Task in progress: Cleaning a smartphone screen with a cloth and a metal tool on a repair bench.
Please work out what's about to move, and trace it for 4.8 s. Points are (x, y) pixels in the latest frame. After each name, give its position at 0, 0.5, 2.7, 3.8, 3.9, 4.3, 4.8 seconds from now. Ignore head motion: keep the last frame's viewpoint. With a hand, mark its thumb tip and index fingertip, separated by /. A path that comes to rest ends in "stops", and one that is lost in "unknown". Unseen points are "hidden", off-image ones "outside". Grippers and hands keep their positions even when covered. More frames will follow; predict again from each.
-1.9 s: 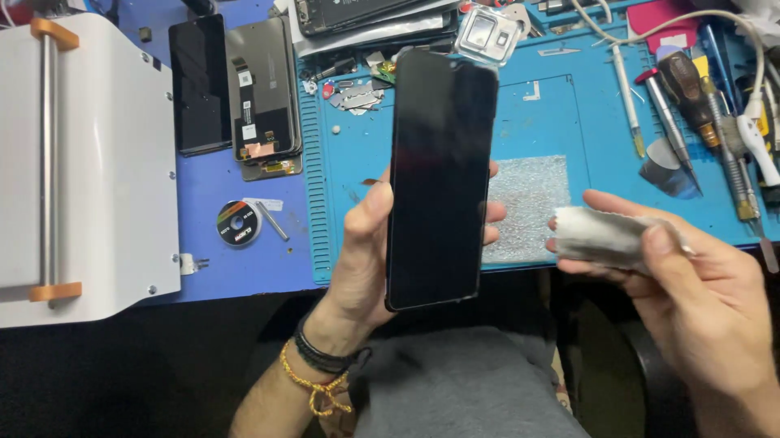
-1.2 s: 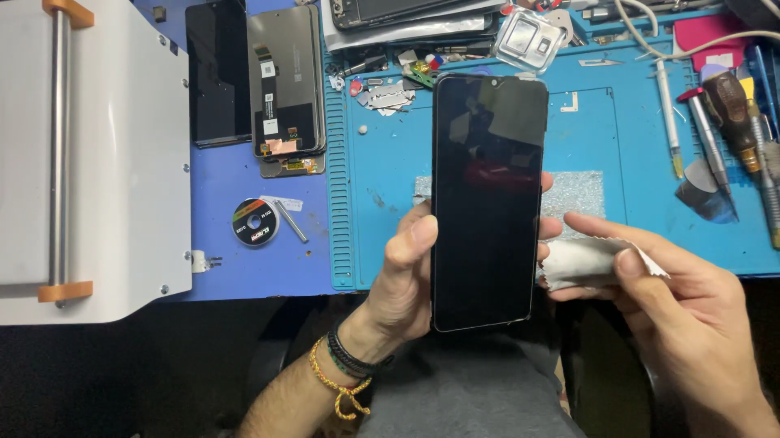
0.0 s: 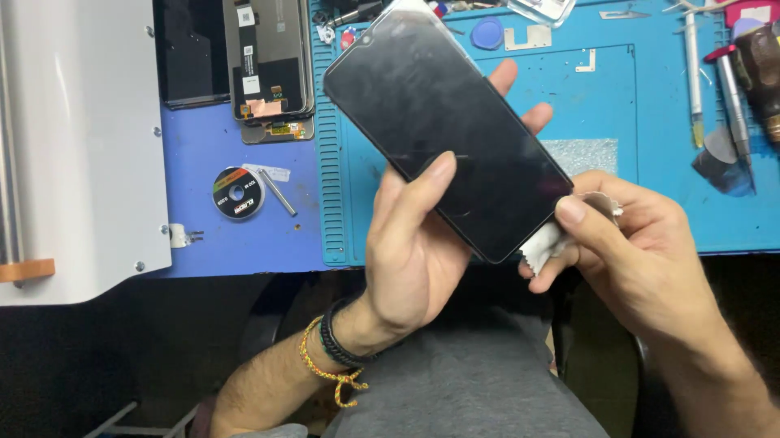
black smartphone: (448, 134) (450, 191) (388, 174) (390, 167) (393, 168) (405, 167) (398, 178)
white cleaning cloth: (563, 234) outside (700, 213) stops
thin metal spatula tool: hidden hidden (711, 264) (630, 216) (631, 218) (627, 199) (631, 208)
cracked glass screen protector: (448, 134) (450, 191) (388, 174) (390, 167) (393, 168) (405, 167) (398, 178)
left hand: (451, 157)/(472, 84) (391, 121)/(531, 114) (289, 160)/(415, 71) (308, 163)/(427, 75) (308, 163)/(432, 77) (317, 157)/(442, 78) (309, 181)/(431, 80)
right hand: (563, 203)/(553, 221) (777, 209)/(763, 180) (681, 221)/(726, 205) (560, 204)/(604, 206) (566, 205)/(610, 206) (571, 208)/(594, 202) (575, 210)/(602, 204)

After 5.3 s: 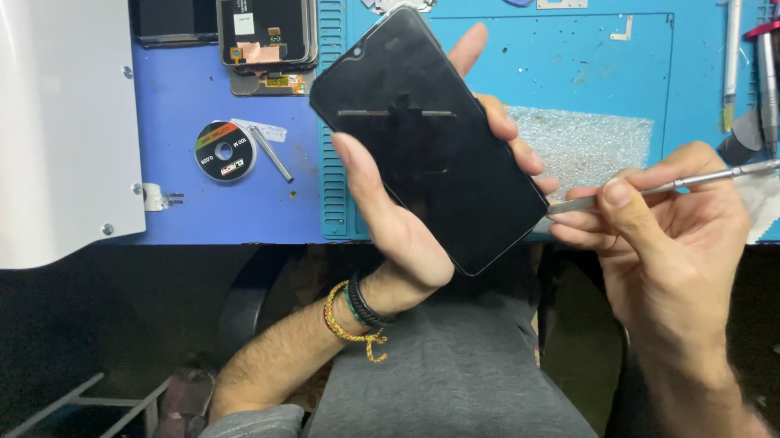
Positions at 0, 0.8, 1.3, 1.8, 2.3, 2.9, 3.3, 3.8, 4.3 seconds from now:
black smartphone: (430, 141) (417, 161) (426, 144) (432, 138) stops
cracked glass screen protector: (430, 141) (417, 161) (426, 144) (432, 138) stops
left hand: (340, 138)/(472, 35) (332, 190)/(425, 36) (348, 129)/(433, 22) (367, 94)/(452, 17) (379, 93)/(458, 19) (386, 91)/(460, 18) (391, 90)/(463, 17) (396, 91)/(461, 19) (406, 96)/(461, 17)

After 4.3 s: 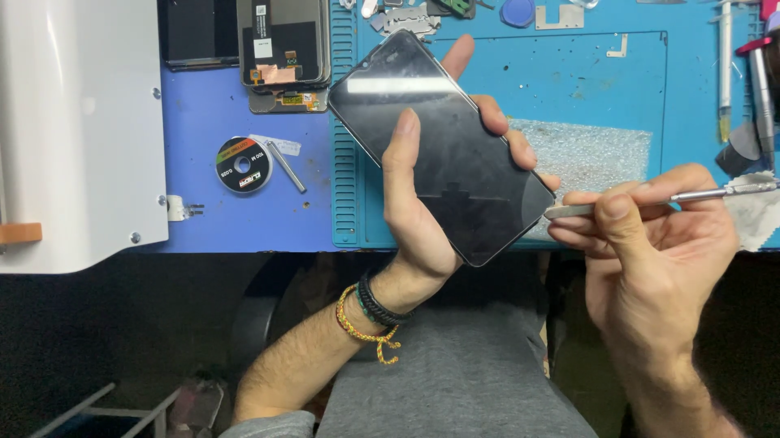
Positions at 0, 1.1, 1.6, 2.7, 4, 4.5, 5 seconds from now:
black smartphone: (441, 148) (446, 147) (456, 144) (464, 148) (480, 150) (494, 159) (508, 171)
thin metal spatula tool: (673, 200) (655, 200) (650, 190) (638, 192) (618, 196) (635, 179) (652, 184)
cracked glass screen protector: (441, 148) (446, 147) (456, 144) (464, 148) (481, 150) (498, 158) (510, 171)
left hand: (412, 114)/(463, 42) (418, 107)/(483, 44) (359, 104)/(503, 47) (370, 100)/(515, 54) (398, 89)/(542, 71) (418, 106)/(562, 114) (417, 119)/(572, 107)
right hand: (609, 192)/(639, 196) (588, 196)/(606, 200) (648, 175)/(642, 181) (618, 185)/(621, 188) (585, 195)/(590, 196) (622, 177)/(626, 177) (654, 178)/(650, 178)

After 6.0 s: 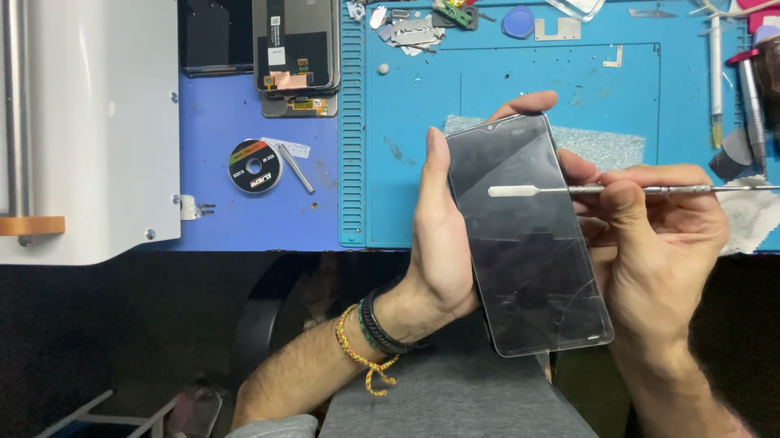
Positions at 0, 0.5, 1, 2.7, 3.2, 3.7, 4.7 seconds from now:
black smartphone: (524, 234) (529, 247) (520, 241) (485, 207) (480, 206) (491, 200) (536, 174)
thin metal spatula tool: (640, 190) (636, 182) (619, 206) hidden hidden hidden hidden
left hand: (427, 122)/(537, 108) (426, 137)/(532, 120) (424, 135)/(528, 117) (425, 113)/(538, 87) (415, 123)/(516, 80) (398, 173)/(460, 86) (425, 147)/(437, 98)
right hand: (619, 182)/(617, 187) (617, 170)/(618, 176) (568, 190)/(568, 194) unknown

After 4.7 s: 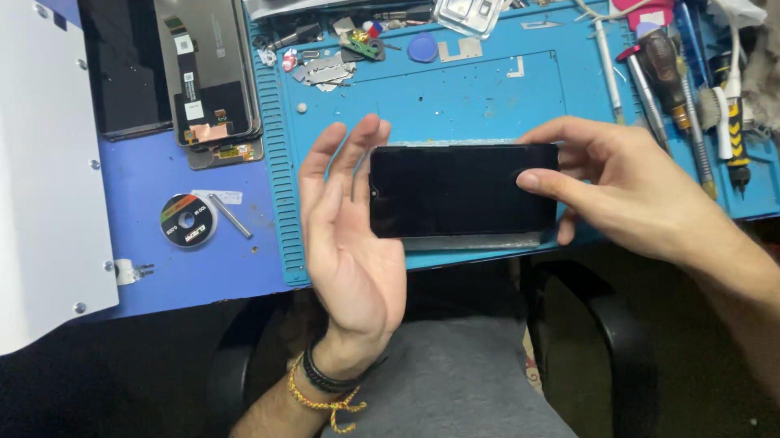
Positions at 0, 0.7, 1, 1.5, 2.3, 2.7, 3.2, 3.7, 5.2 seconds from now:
black smartphone: (464, 190) (468, 197) (465, 205) stops
white cleaning cloth: (658, 208) (658, 208) (649, 207) (653, 196) (592, 142) (519, 193) (522, 200) (515, 186) (467, 189)
left hand: (332, 188)/(339, 140) (460, 263)/(427, 138) (464, 285)/(431, 150) (485, 253)/(501, 213) (443, 227)/(424, 159) (461, 253)/(429, 142) (464, 252)/(414, 133) (459, 256)/(406, 140) (456, 264)/(398, 144)
right hand: (522, 186)/(514, 164) (637, 197)/(684, 149) (676, 180)/(679, 174) (659, 218)/(683, 187) (603, 170)/(598, 151) (478, 311)/(495, 197) (489, 276)/(502, 181) (466, 273)/(498, 169) (479, 220)/(457, 167)

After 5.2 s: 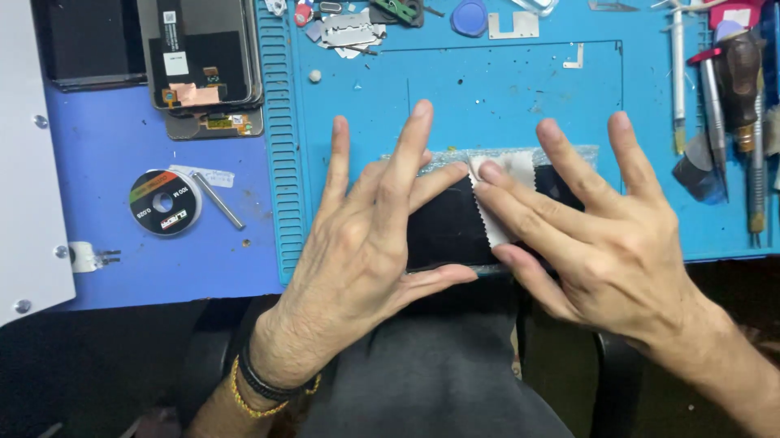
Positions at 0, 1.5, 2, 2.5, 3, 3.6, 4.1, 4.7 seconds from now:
white cleaning cloth: (502, 197) (491, 172) (515, 173) (504, 180) (504, 175) (455, 176) (423, 179) (411, 208)
left hand: (479, 281)/(438, 143) (445, 283)/(346, 140) (446, 285)/(344, 142) (451, 288)/(345, 157) (451, 285)/(341, 153) (451, 290)/(302, 149) (453, 290)/(296, 141) (459, 283)/(337, 150)
right hand: (515, 238)/(498, 173) (538, 192)/(498, 162) (531, 200)/(494, 170) (496, 196)/(469, 171) (507, 195)/(478, 168) (449, 201)/(424, 173) (430, 209)/(399, 180) (423, 271)/(398, 212)

